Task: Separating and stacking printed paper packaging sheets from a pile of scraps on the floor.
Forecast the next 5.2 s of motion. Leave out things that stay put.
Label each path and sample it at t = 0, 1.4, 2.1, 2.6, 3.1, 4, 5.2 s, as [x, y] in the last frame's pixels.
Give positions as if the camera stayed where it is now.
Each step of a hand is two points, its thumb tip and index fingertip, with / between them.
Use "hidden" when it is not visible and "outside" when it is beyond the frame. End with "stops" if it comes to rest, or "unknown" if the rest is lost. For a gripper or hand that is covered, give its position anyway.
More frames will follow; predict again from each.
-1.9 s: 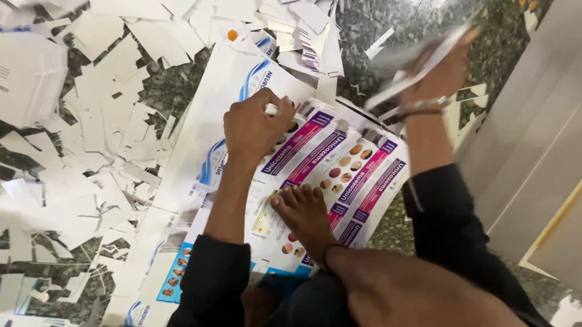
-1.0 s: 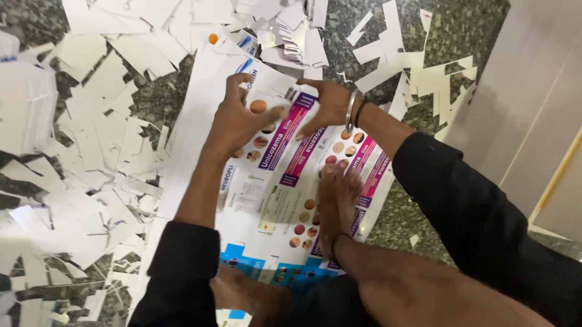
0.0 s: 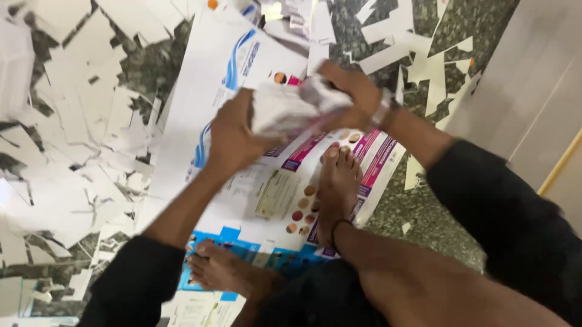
stack of pink and purple Unicozema carton blanks: [296, 114] [132, 56] [304, 76] [294, 64] [285, 63] [253, 55] [240, 75]
bunch of white paper offcuts: hidden hidden hidden hidden hidden [200, 61] [160, 44]
left hand: [287, 143]/[259, 105] [163, 115]/[83, 78] [277, 69]/[282, 29] [265, 94]/[239, 25] [277, 105]/[219, 1] [219, 67]/[191, 32] [115, 33]/[142, 57]
right hand: [314, 139]/[310, 85] [251, 26]/outside [301, 98]/[304, 35] [311, 89]/[310, 30] [328, 15]/outside [255, 89]/[267, 15] [251, 100]/[270, 35]

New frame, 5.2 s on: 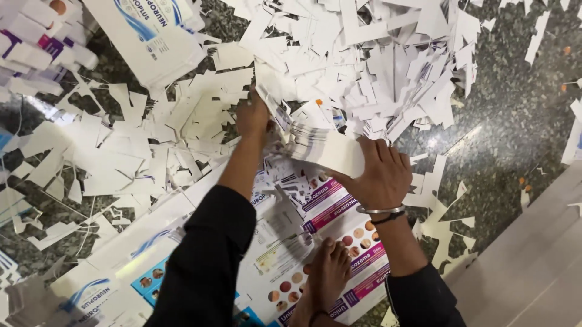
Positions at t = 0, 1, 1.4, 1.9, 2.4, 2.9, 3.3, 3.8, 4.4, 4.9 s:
stack of pink and purple Unicozema carton blanks: [327, 153] [357, 154] [346, 149] [430, 162] [414, 206] [320, 200] [252, 227] [247, 98] outside outside
small wad of white paper offcuts: hidden hidden [299, 120] [279, 56] hidden hidden hidden hidden hidden hidden
left hand: [253, 85]/[252, 104] [327, 170]/[328, 118] [310, 152]/[328, 122] [294, 65]/[283, 53] [398, 118]/[405, 114] [306, 221]/[254, 177] [209, 237]/[197, 214] [207, 109]/[200, 100] [265, 74]/[262, 86] [250, 141]/[247, 119]
right hand: [324, 171]/[362, 142] [400, 148]/[391, 145] [335, 163]/[373, 132] [431, 177]/[467, 170] [448, 227]/[447, 219] [357, 199]/[346, 196] [298, 211]/[300, 212] [379, 213]/[359, 205] [388, 250]/[371, 238] [384, 266]/[381, 248]

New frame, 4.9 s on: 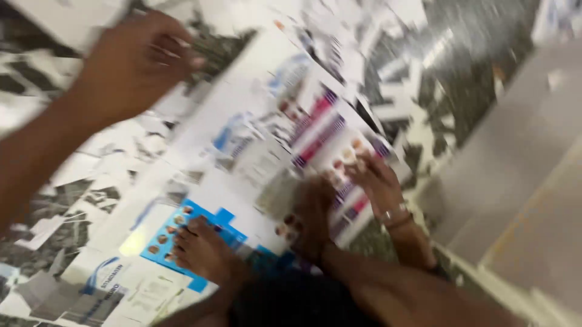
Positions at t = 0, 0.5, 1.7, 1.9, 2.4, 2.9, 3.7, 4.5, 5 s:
stack of pink and purple Unicozema carton blanks: [353, 177] [353, 177] [377, 172] [380, 172] [385, 180] [384, 182] [380, 185] [372, 187] [385, 188]
bunch of white edge trim strips: hidden hidden hidden hidden [423, 176] [409, 177] [404, 178] [394, 178] [446, 175]
left hand: [197, 65]/[186, 39] [300, 173]/[297, 140] [375, 164]/[364, 135] [371, 165]/[366, 150] [376, 165]/[378, 164] [377, 169]/[380, 157] [376, 180]/[378, 169] [377, 183]/[380, 171] [377, 174]/[378, 166]
right hand: [370, 172]/[365, 157] [403, 155]/[431, 148] [401, 170]/[399, 160] [400, 180]/[402, 158] [437, 153]/[430, 160] [414, 161]/[413, 181] [409, 161]/[409, 177] [393, 169]/[398, 185] [405, 179]/[402, 180]

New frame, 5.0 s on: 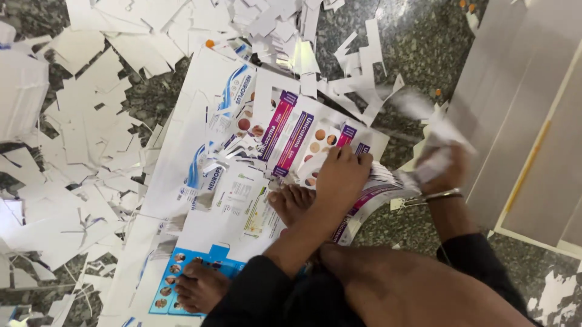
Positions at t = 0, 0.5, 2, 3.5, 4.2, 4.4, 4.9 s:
stack of pink and purple Unicozema carton blanks: [368, 189] [367, 184] [364, 182] [365, 189] [360, 180] stops
left hand: [360, 171]/[358, 162] [360, 160]/[360, 147] [348, 165]/[347, 167] [346, 166]/[345, 170] [352, 164]/[349, 169] [346, 158]/[343, 167] [345, 163]/[342, 167]
right hand: [395, 162]/[393, 162] [318, 214]/[321, 198] [368, 137]/[375, 159] [385, 137]/[385, 152] [271, 207]/[271, 201] [272, 217]/[270, 208] [357, 147]/[358, 131]

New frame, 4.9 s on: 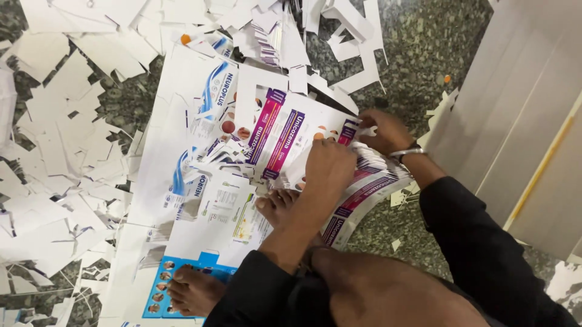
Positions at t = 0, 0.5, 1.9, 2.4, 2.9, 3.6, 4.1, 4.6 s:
stack of pink and purple Unicozema carton blanks: [362, 177] [361, 180] [363, 179] [361, 176] [360, 172] [367, 191] [375, 171] [382, 175]
thin white paper strip: hidden [364, 132] [370, 86] hidden hidden hidden hidden hidden
left hand: [343, 158]/[340, 162] [343, 158]/[342, 162] [346, 152]/[346, 152] [347, 151]/[348, 149] [353, 169]/[352, 153] [330, 202]/[323, 160] [370, 158]/[334, 138] [374, 183]/[343, 133]
right hand: [358, 137]/[360, 119] [364, 140]/[364, 129] [401, 111]/[416, 101] [419, 128]/[407, 115] [377, 185]/[383, 157] [269, 212]/[274, 212] [279, 231]/[277, 213] [272, 217]/[273, 216]

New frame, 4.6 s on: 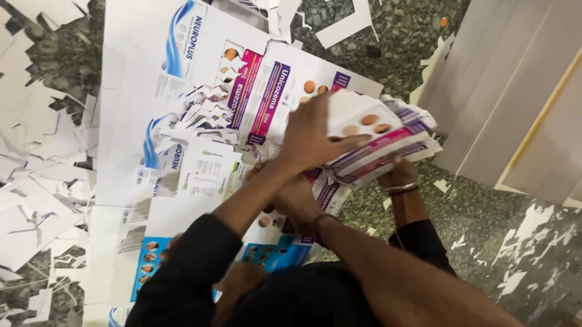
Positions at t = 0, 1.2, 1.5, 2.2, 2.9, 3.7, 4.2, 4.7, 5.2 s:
stack of pink and purple Unicozema carton blanks: [375, 136] [403, 146] [457, 204] [519, 194] [355, 103] [348, 112] [348, 96] [347, 91] [350, 109]
left hand: [366, 145]/[331, 91] [382, 168]/[349, 125] [411, 221]/[414, 193] [505, 220]/[535, 153] [322, 125]/[338, 77] [308, 126]/[300, 37] [302, 115]/[303, 64] [300, 116]/[300, 60] [306, 110]/[306, 55]
right hand: [257, 190]/[258, 189] [254, 203]/[248, 175] [258, 207]/[251, 178] [265, 193]/[262, 179] [250, 175]/[257, 174] [245, 183]/[248, 181] [256, 190]/[252, 182] [254, 194]/[252, 186] [277, 228]/[263, 215]

